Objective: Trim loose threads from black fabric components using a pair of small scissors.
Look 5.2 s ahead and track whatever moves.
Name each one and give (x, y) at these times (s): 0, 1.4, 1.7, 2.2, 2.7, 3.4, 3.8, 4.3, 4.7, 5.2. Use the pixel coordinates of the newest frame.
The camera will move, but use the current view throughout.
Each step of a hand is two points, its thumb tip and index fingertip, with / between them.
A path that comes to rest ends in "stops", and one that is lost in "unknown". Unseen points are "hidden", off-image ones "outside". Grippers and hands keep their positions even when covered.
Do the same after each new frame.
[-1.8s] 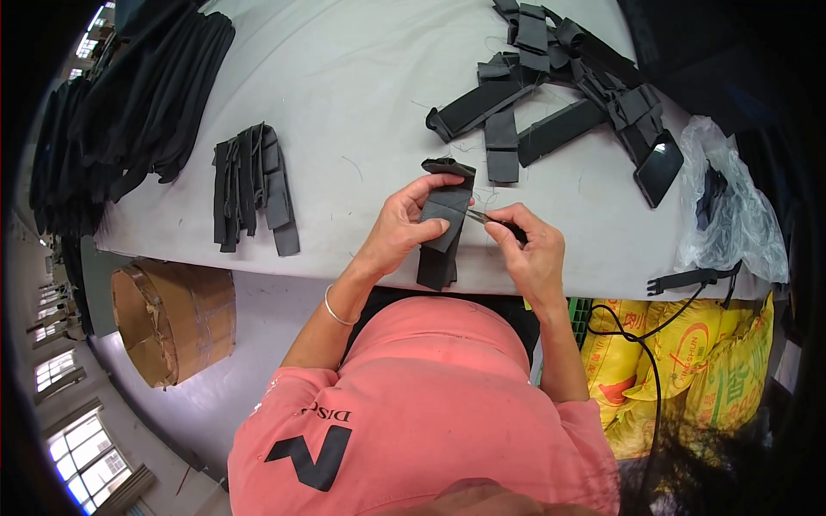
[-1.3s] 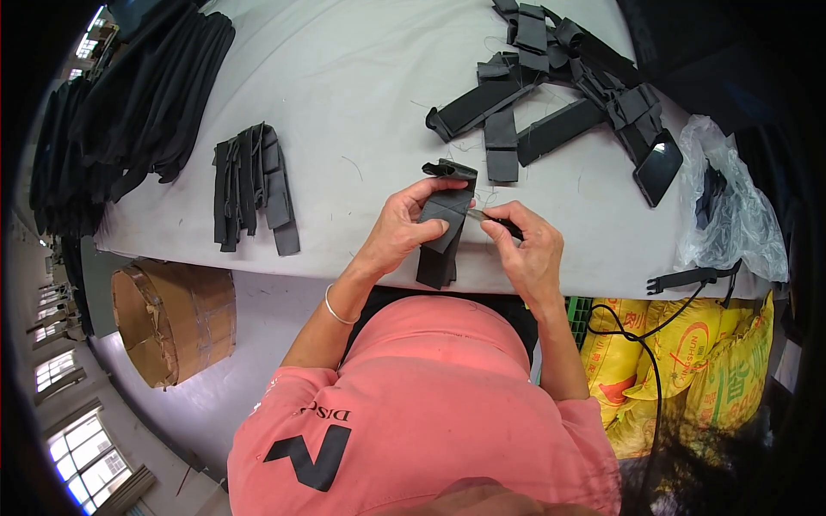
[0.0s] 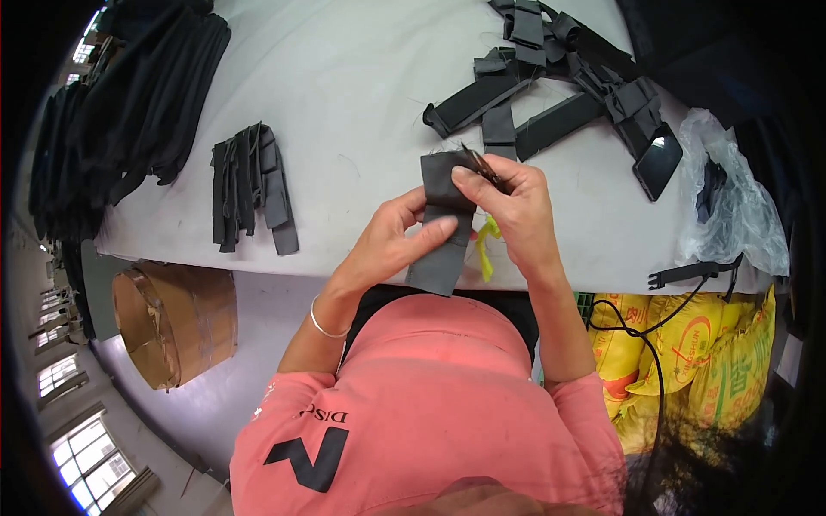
black fabric strap with loops: (445, 217) (448, 207) (448, 208) (438, 197) (429, 187) (433, 187) (433, 185) (426, 176) (433, 170) (436, 169)
small scissors with yellow ribbon: (485, 170) (496, 190) (489, 187) (525, 205) (499, 206) (462, 225) (482, 220) (468, 239) (467, 231) (489, 193)
left hand: (452, 224)/(460, 194) (431, 181)/(432, 217) (434, 184)/(430, 219) (427, 228)/(442, 198) (436, 205)/(427, 193) (438, 221)/(426, 207) (437, 217)/(423, 205) (425, 197)/(402, 173) (418, 191)/(428, 182) (431, 200)/(435, 186)
right hand: (456, 174)/(458, 189) (488, 195)/(490, 170) (483, 195)/(487, 170) (499, 201)/(514, 174) (481, 209)/(483, 184) (454, 229)/(451, 215) (461, 224)/(460, 208) (451, 245)/(446, 233) (454, 236)/(450, 222) (473, 202)/(477, 183)

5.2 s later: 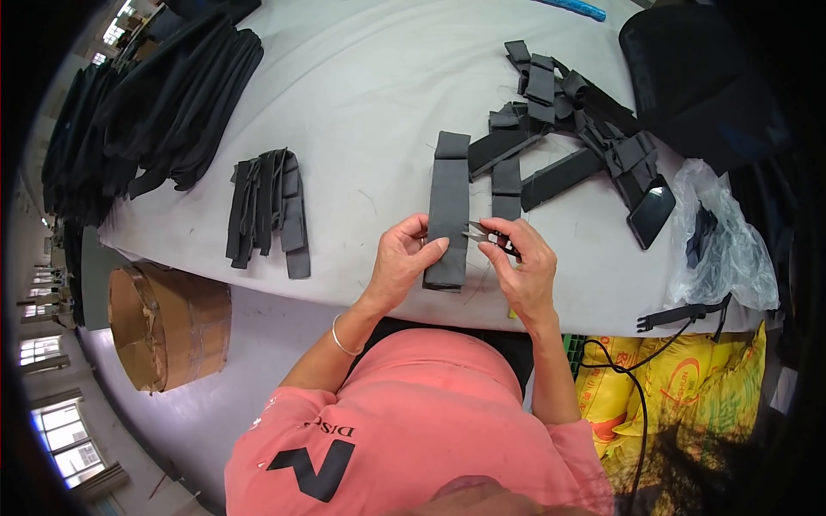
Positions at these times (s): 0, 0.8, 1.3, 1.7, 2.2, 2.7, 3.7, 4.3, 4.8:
black fabric strap with loops: (449, 213) (463, 216) (468, 222) (478, 223) (480, 225) (453, 249) (466, 246) stops
small scissors with yellow ribbon: (496, 239) (480, 248) (487, 247) (503, 246) (502, 253) (494, 245) (503, 270) (498, 269) (496, 268)
left hand: (442, 241)/(446, 228) (452, 254)/(456, 246) (456, 260)/(459, 250) (465, 262)/(465, 249) (424, 213)/(426, 229) (457, 221)/(456, 207) (479, 225)/(445, 215) (475, 228)/(449, 213) (471, 227)/(448, 213)
right hand: (480, 246)/(486, 229) (471, 251)/(473, 236) (478, 247)/(477, 235) (477, 247)/(489, 215) (481, 255)/(484, 230) (472, 257)/(469, 238) (496, 273)/(500, 264) stops

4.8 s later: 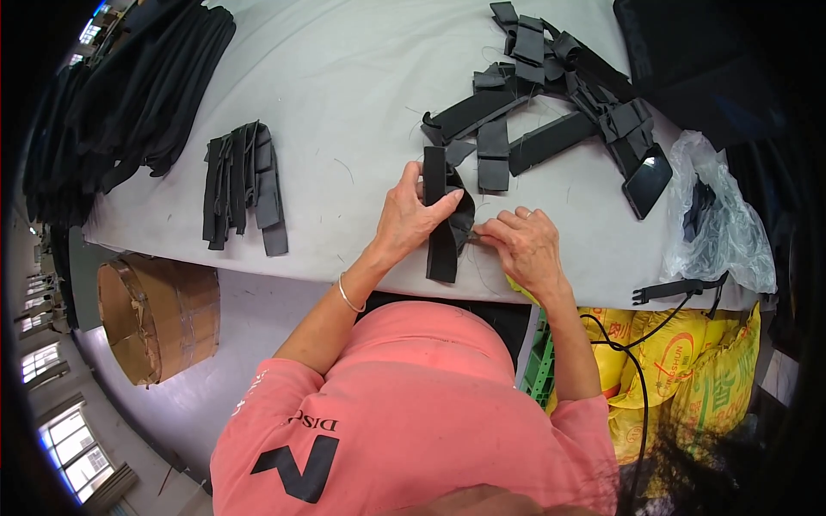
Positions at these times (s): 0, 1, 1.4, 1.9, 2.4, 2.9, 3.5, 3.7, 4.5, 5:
black fabric strap with loops: (448, 214) (442, 216) (441, 217) (440, 221) (439, 222) (439, 223) (440, 223) (439, 223) (424, 206) (437, 213)
small scissors with yellow ribbon: (483, 236) (465, 238) hidden hidden hidden hidden hidden hidden (505, 224) (484, 233)
left hand: (456, 194)/(431, 180) (446, 195)/(426, 182) (445, 194)/(425, 181) (443, 196)/(423, 185) (441, 198)/(422, 185) (442, 199)/(422, 188) (443, 200)/(422, 187) (441, 200)/(422, 187) (427, 181)/(410, 171) (446, 193)/(423, 178)
right hand: (484, 236)/(484, 232) (463, 235)/(470, 233) (463, 230)/(468, 227) (466, 232)/(465, 228) (467, 235)/(463, 230) (468, 239)/(464, 229) (467, 241)/(460, 228) (465, 237)/(460, 228) (499, 226)/(497, 211) (483, 239)/(484, 220)

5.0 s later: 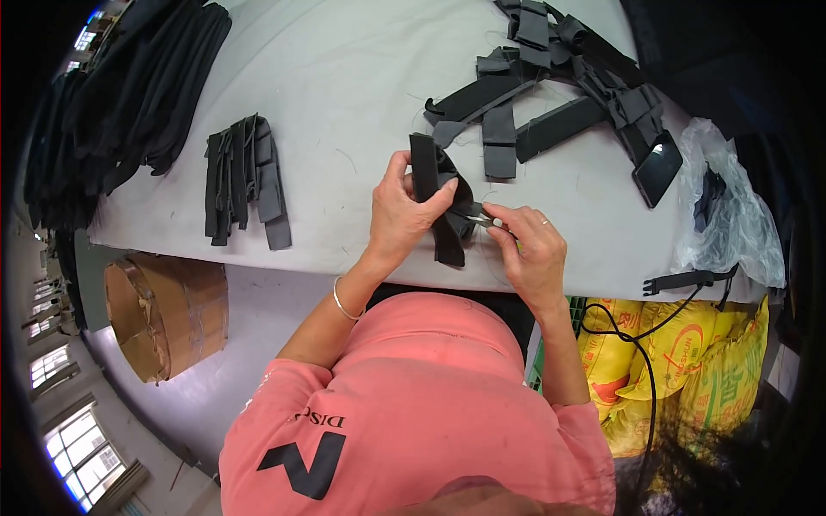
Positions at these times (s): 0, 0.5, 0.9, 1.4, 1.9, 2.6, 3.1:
black fabric strap with loops: (443, 201) (454, 204) (455, 204) (453, 205) (410, 195) (427, 206) (427, 207)
small scissors with yellow ribbon: (492, 222) (490, 223) (498, 214) (522, 253) (521, 217) (493, 218) (495, 216)
left hand: (451, 181)/(428, 166) (462, 183)/(440, 166) (465, 183)/(441, 167) (462, 178)/(441, 166) (426, 171)/(407, 152) (414, 169)/(413, 177) (414, 168)/(416, 167)
right hand: (491, 228)/(491, 209) (502, 230)/(488, 214) (503, 227)/(476, 214) (519, 275)/(498, 255) (513, 220)/(504, 202) (491, 218)/(478, 195) (495, 221)/(479, 196)

